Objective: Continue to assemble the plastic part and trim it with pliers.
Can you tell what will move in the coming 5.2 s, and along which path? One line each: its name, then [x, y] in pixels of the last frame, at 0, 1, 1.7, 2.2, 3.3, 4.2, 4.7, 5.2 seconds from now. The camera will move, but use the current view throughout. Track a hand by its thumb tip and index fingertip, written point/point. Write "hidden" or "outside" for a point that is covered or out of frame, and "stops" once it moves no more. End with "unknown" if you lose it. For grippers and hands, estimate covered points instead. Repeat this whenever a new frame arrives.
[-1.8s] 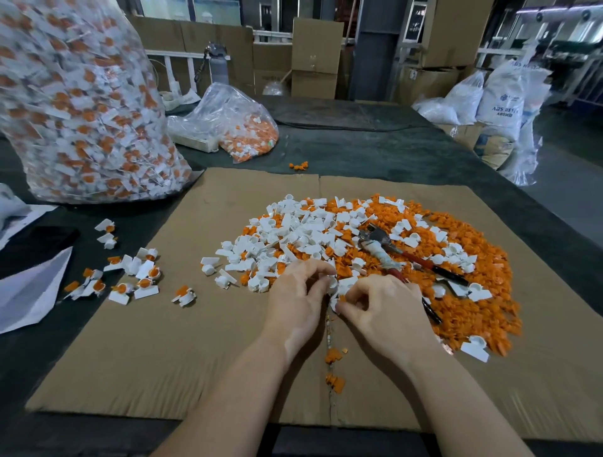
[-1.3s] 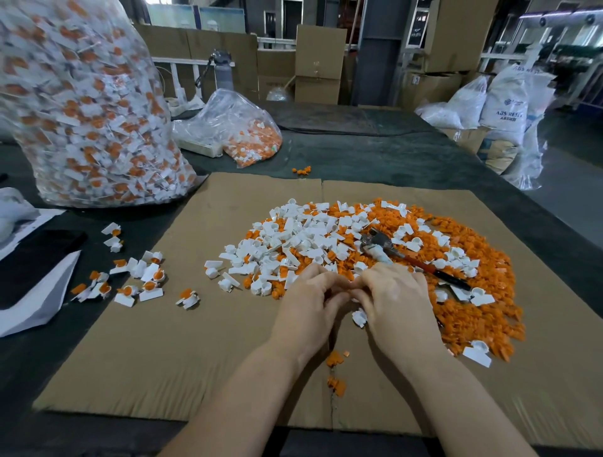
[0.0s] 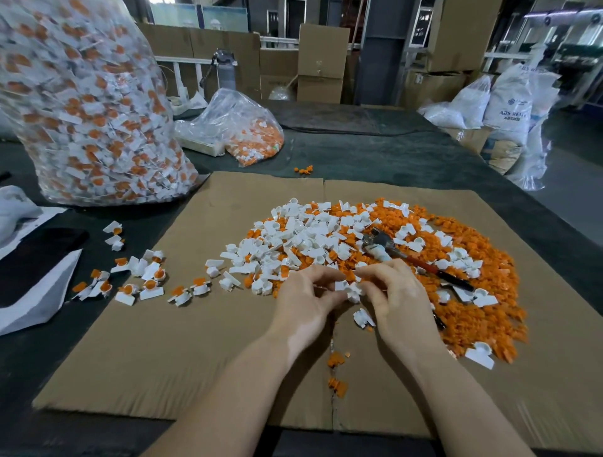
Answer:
right hand: [362, 279]/[353, 268] [343, 311]/[340, 321] [390, 285]/[379, 278] [385, 281]/[372, 279] [372, 274]/[367, 262] [382, 269]/[377, 260] [358, 280]/[350, 272] [352, 289]/[355, 294]

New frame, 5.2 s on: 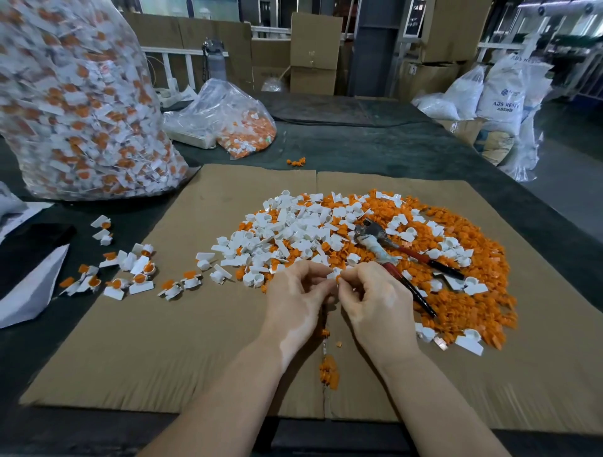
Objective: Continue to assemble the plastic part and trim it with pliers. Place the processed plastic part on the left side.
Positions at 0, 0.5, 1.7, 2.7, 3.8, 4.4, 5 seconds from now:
red and black handled pliers: [394, 255] [394, 255] [394, 254] [363, 271] [383, 259] [399, 256] [399, 256]
white and orange plastic part: [334, 275] [334, 275] [326, 269] [314, 238] [314, 257] [330, 268] [331, 276]
left hand: [334, 279]/[335, 273] [326, 274]/[331, 266] [333, 272]/[328, 263] [317, 238]/[312, 236] [313, 254]/[319, 246] [324, 261]/[332, 252] [339, 278]/[346, 261]
right hand: [344, 279]/[346, 284] [343, 278]/[339, 261] [392, 255]/[412, 242] [356, 272]/[364, 291] [366, 262]/[389, 254] [339, 279]/[332, 261] [345, 278]/[338, 274]

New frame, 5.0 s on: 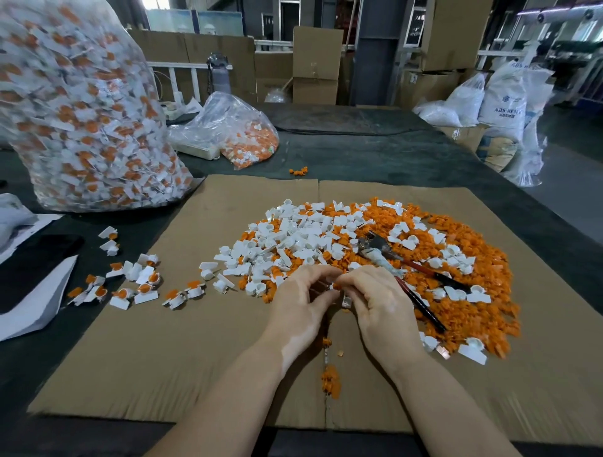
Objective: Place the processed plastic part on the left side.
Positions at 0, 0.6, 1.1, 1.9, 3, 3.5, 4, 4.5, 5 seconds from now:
white and orange plastic part: hidden hidden hidden hidden hidden [342, 296] [345, 286] [337, 282] [343, 286]
left hand: [340, 287]/[347, 269] [332, 286]/[334, 271] [224, 284]/[239, 287] [200, 264]/[191, 250] [343, 272]/[344, 280] [349, 294]/[348, 280] [349, 284]/[345, 282] [331, 276]/[331, 279] [341, 286]/[344, 290]
right hand: [346, 287]/[339, 283] [351, 285]/[346, 279] [362, 281]/[356, 277] [361, 283]/[356, 279] [368, 274]/[366, 271] [362, 279]/[362, 279] [359, 280]/[360, 280] [350, 282]/[354, 286] [351, 295]/[362, 308]

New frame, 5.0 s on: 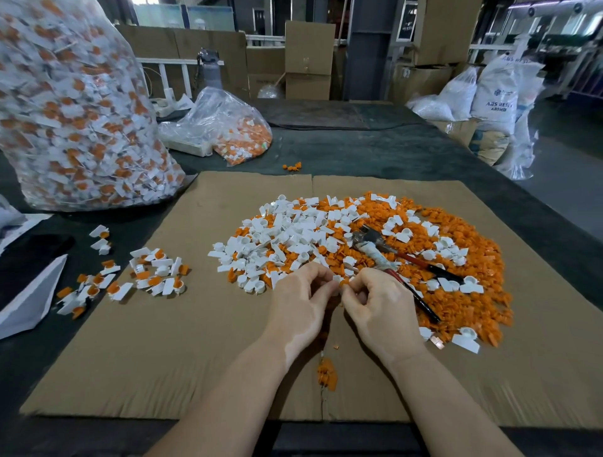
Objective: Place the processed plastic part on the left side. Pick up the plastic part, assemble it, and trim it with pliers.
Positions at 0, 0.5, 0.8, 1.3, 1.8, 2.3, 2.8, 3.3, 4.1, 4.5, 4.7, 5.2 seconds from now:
red and black handled pliers: [393, 259] [393, 259] [393, 259] [393, 259] [391, 261] [376, 270] [365, 289] [363, 290] [392, 258] stops
white and orange plastic part: [338, 280] [333, 276] [330, 278] [327, 273] [326, 268] [320, 259] [316, 255] [314, 258] [328, 265] [335, 277] [336, 281] [299, 297]
left hand: [336, 279]/[339, 283] [325, 274]/[330, 271] [327, 273]/[331, 267] [333, 272]/[331, 269] [330, 270]/[329, 264] [325, 257]/[321, 254] [319, 257]/[318, 253] [317, 257]/[314, 254] [325, 262]/[331, 253] [328, 267]/[336, 262] [330, 270]/[338, 266] [293, 275]/[304, 280]
right hand: [346, 289]/[357, 301] [336, 285]/[336, 260] [338, 283]/[334, 267] [342, 278]/[346, 256] [386, 272]/[407, 265] [363, 270]/[380, 294] [351, 287]/[367, 315] [342, 285]/[368, 303] [362, 261]/[372, 250] [343, 283]/[340, 274] [344, 284]/[340, 283] [358, 276]/[356, 271]

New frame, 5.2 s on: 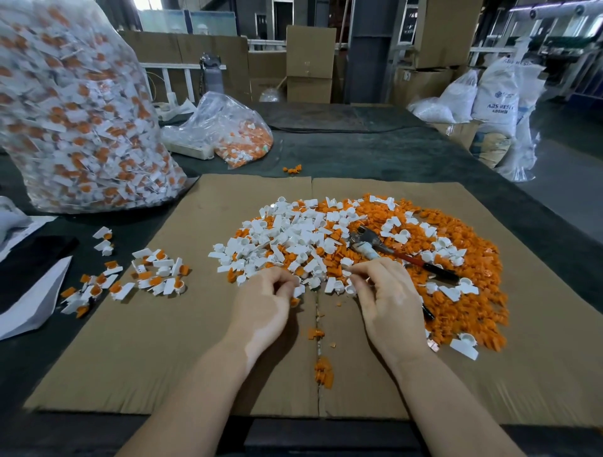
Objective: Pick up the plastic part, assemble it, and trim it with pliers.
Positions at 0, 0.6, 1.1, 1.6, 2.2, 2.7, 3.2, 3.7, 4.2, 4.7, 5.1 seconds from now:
red and black handled pliers: [389, 259] [389, 259] [389, 259] [389, 259] [389, 259] [389, 259] [389, 259] [389, 259] [389, 259] [388, 260] [369, 257]
white and orange plastic part: [296, 296] [219, 301] stops
white and orange plastic part: hidden hidden hidden [333, 281] [330, 269] [334, 274] [335, 275] [329, 276] [326, 271] [324, 262] [318, 252]
left hand: [291, 275]/[302, 280] [288, 273]/[292, 272] [343, 281]/[341, 266] [339, 280]/[337, 267] [333, 268]/[328, 271] [337, 274]/[336, 266] [331, 271]/[335, 267] [327, 268]/[333, 263] [333, 271]/[332, 265] [329, 263]/[327, 257] [321, 252]/[317, 249]
right hand: [355, 276]/[353, 271] [358, 286]/[355, 281] [371, 268]/[363, 261] [363, 249]/[357, 242] [353, 258]/[354, 258] [347, 275]/[348, 270] [344, 277]/[342, 277] [339, 279]/[333, 260] [337, 278]/[337, 260] [381, 271]/[401, 260] [355, 253]/[372, 275]

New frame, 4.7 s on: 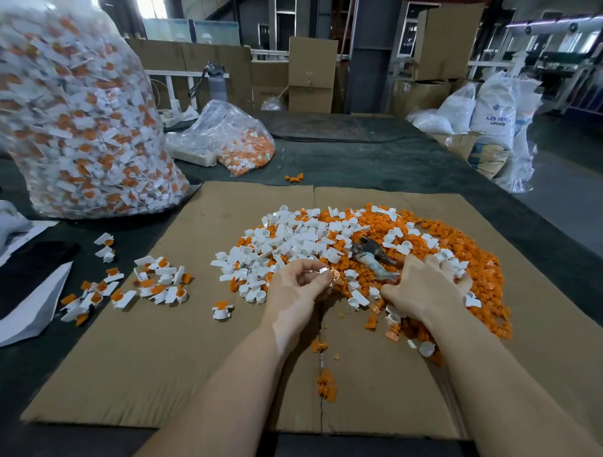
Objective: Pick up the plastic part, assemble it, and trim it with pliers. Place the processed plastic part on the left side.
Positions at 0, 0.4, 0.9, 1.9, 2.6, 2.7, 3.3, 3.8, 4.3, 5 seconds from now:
red and black handled pliers: [391, 270] [373, 269] [361, 286] [390, 268] stops
white and orange plastic part: [222, 311] [222, 311] [222, 311] [222, 311] [222, 311] [222, 311] [198, 311] [176, 312] stops
white and orange plastic part: [327, 272] [321, 262] [315, 256] [322, 266] [326, 282] [327, 282] [271, 302] [241, 303] [211, 304] [211, 304]
left hand: [333, 273]/[330, 267] [324, 262]/[320, 259] [314, 257]/[314, 255] [317, 270]/[324, 257] [322, 276]/[327, 269] [324, 276]/[329, 269] [261, 285]/[274, 280] [247, 279]/[250, 273] [313, 282]/[307, 271] [328, 284]/[324, 277]
right hand: [384, 282]/[403, 271] [359, 264]/[376, 286] [352, 288]/[363, 310] [367, 267]/[396, 261] [337, 297]/[333, 286] [336, 297]/[333, 289] [348, 288]/[346, 287] [371, 292]/[366, 287] [367, 295]/[366, 293] [362, 307]/[358, 294]

